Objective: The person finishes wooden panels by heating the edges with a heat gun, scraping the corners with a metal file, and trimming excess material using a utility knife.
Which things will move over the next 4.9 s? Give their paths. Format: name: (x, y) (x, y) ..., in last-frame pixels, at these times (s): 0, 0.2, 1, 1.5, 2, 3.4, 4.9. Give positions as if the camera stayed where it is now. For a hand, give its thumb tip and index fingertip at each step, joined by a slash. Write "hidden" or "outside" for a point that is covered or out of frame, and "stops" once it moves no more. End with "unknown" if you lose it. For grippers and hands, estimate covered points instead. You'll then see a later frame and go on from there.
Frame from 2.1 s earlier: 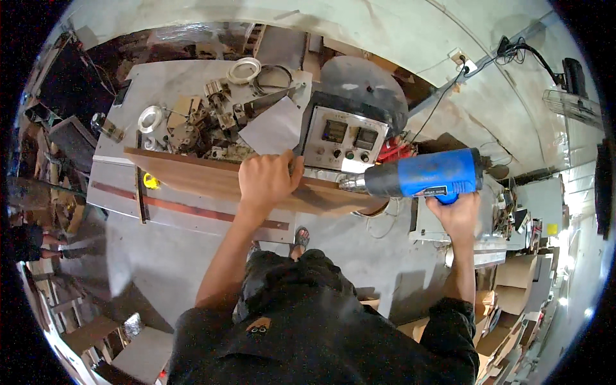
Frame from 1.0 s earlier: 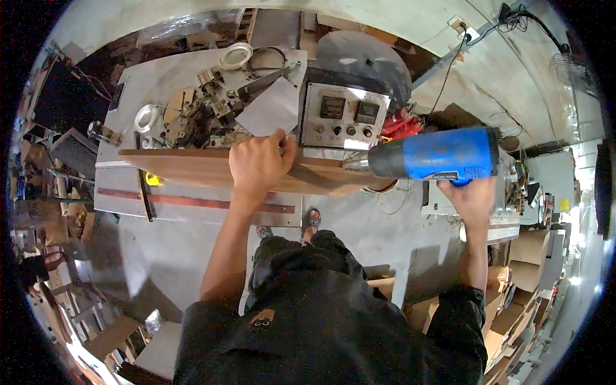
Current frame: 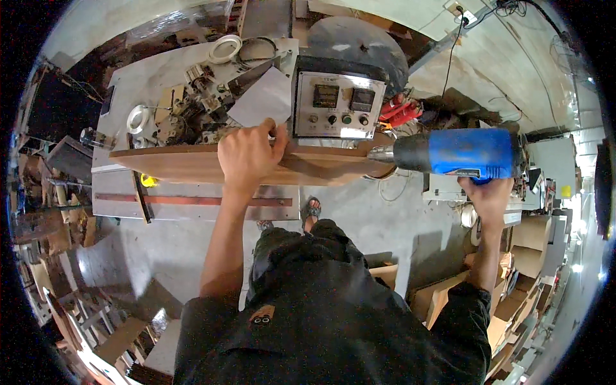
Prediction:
blue heat gun: (455, 153) (438, 144) (454, 148) (422, 131) (449, 143) (436, 139) (431, 134)
right hand: (460, 172)/(479, 153) (446, 166)/(464, 145) (465, 170)/(474, 155) (433, 155)/(448, 133) (459, 167)/(473, 150) (447, 166)/(463, 149) (436, 158)/(454, 135)

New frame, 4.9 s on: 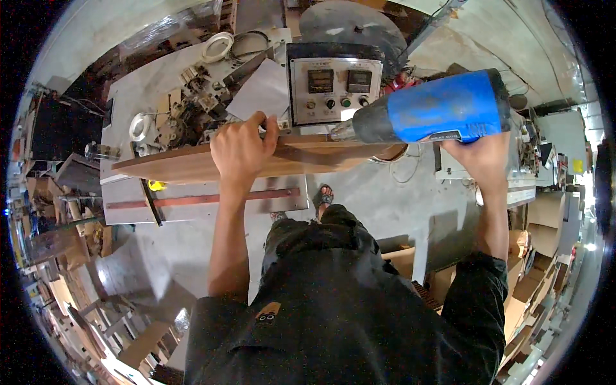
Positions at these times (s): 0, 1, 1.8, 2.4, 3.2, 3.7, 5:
brown wooden panel: (245, 159) (270, 154) (268, 160) (253, 162) (252, 159) (251, 164) (251, 167)
blue heat gun: (430, 110) (431, 87) (356, 53) (352, 41) stops
left hand: (271, 117)/(259, 126) (263, 134)/(255, 138) (255, 154)/(250, 156) (270, 134)/(262, 142) (275, 133)/(263, 140) (274, 143)/(266, 142) (275, 148)/(267, 149)
right hand: (438, 135)/(455, 108) (433, 99)/(429, 104) (359, 58)/(356, 66) (392, 132)/(385, 111) (355, 163)/(335, 157) (358, 167)/(335, 161) (353, 177)/(330, 168)

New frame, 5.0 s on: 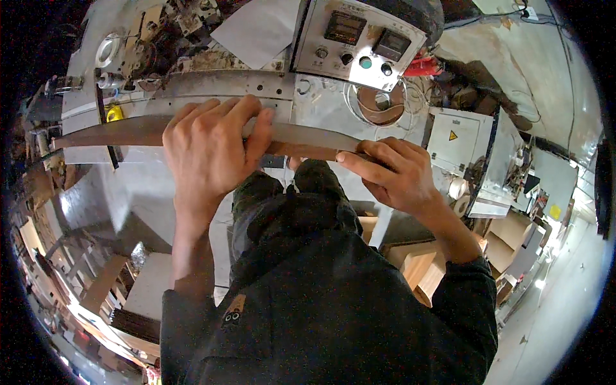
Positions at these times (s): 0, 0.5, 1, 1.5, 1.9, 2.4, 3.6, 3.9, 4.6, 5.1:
brown wooden panel: (223, 133) (223, 135) (222, 138) (223, 143) (222, 142) (226, 140) (236, 151) (226, 152) (223, 160) (221, 160)
left hand: (264, 111)/(251, 109) (263, 114)/(251, 112) (261, 115)/(250, 112) (255, 119)/(248, 116) (253, 120)/(243, 123) (254, 116)/(245, 120) (244, 124)/(240, 122) (243, 122)/(238, 121) (239, 127)/(231, 127) (245, 130)/(237, 131)
right hand: (358, 171)/(336, 160) (361, 175)/(335, 159) (362, 174)/(337, 155) (345, 171)/(331, 134) (336, 175)/(330, 152) (337, 168)/(331, 148) (344, 148)/(334, 145) (328, 172)/(328, 153) (336, 163)/(330, 146) (342, 182)/(332, 168)

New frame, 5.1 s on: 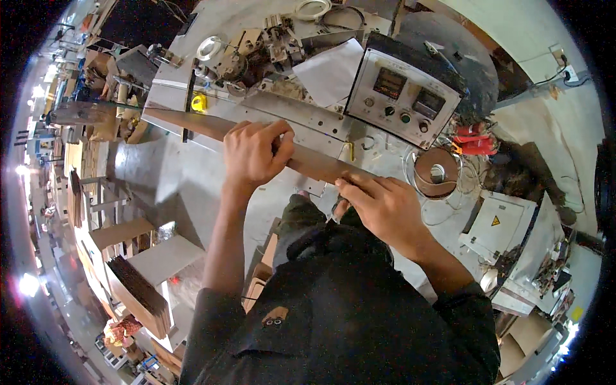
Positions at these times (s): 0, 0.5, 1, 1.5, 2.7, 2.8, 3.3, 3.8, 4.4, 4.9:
brown wooden panel: (265, 147) (265, 150) (263, 147) (266, 147) (239, 136) (236, 129) (263, 131) (258, 129) (245, 132) (255, 145)
long dark metal file: (189, 101) (189, 101) (189, 101) (189, 101) (189, 101) (189, 101) (187, 91) (176, 100) (141, 156) (186, 177)
left hand: (288, 134)/(283, 135) (293, 137)/(289, 136) (293, 138)/(287, 138) (294, 139)/(290, 135) (303, 130)/(293, 128) (288, 130)/(282, 128) (184, 119)/(179, 120) (182, 121)/(185, 124) (146, 172)/(169, 159) (175, 193)/(213, 174)
right hand: (350, 199)/(341, 180) (355, 199)/(347, 184) (342, 188)/(354, 182) (349, 169)/(359, 171) (361, 173)/(374, 166) (368, 180)/(387, 168) (383, 186)/(395, 183) (383, 182)/(394, 177) (361, 189)/(376, 175) (346, 192)/(353, 178)

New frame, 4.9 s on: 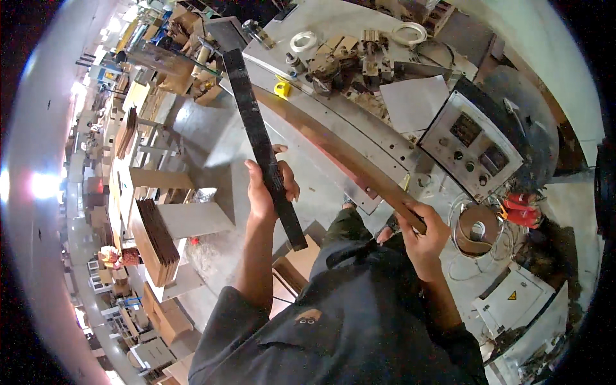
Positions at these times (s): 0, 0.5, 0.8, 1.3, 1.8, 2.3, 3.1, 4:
brown wooden panel: (332, 144) (343, 148) (344, 144) (346, 144) (342, 144) (344, 146) (346, 144) (347, 151)
long dark metal file: (263, 149) (296, 147) (405, 163) (405, 172) (364, 146) (384, 157) (399, 160) (307, 109)
left hand: (243, 160)/(285, 157) (285, 153)/(298, 165) (374, 200)/(366, 209) (377, 202)/(358, 208) (350, 172)/(333, 184) (364, 186)/(346, 192) (371, 189)/(353, 191) (295, 126)/(281, 137)

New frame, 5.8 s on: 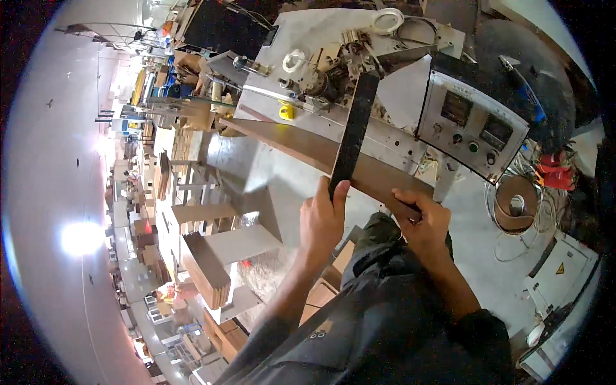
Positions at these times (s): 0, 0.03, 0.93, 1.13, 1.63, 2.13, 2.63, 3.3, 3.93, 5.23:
brown wooden panel: (322, 154) (322, 154) (326, 150) (326, 149) (323, 152) (330, 153) (335, 153) (328, 155) (306, 142) (288, 190)
long dark metal file: (350, 144) (350, 145) (347, 144) (368, 143) (306, 131) (313, 135) (342, 141) (332, 141) (274, 161) (256, 119)
left hand: (344, 181)/(333, 194) (345, 180)/(333, 195) (339, 175)/(328, 193) (356, 183)/(341, 195) (307, 160)/(303, 173) (312, 166)/(307, 177) (336, 171)/(327, 184) (323, 168)/(317, 178) (272, 151)/(279, 157) (233, 216)/(238, 213)
right hand: (394, 209)/(398, 191) (394, 209)/(398, 191) (397, 200)/(401, 185) (395, 198)/(400, 184) (395, 195)/(401, 182) (397, 191)/(402, 179) (399, 191)/(404, 179) (398, 196)/(404, 182) (406, 191)/(420, 185) (369, 141)/(382, 124)

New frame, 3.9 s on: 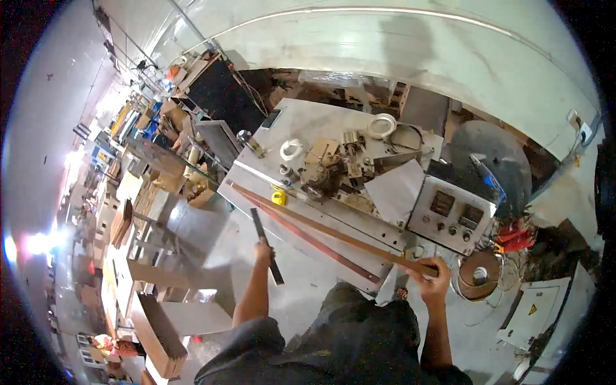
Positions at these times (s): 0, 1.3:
brown wooden panel: (327, 231) (286, 274)
long dark metal file: (266, 245) (257, 201)
left hand: (265, 235)/(271, 243) (215, 290)/(221, 288)
right hand: (410, 270)/(421, 264) (371, 235)/(381, 220)

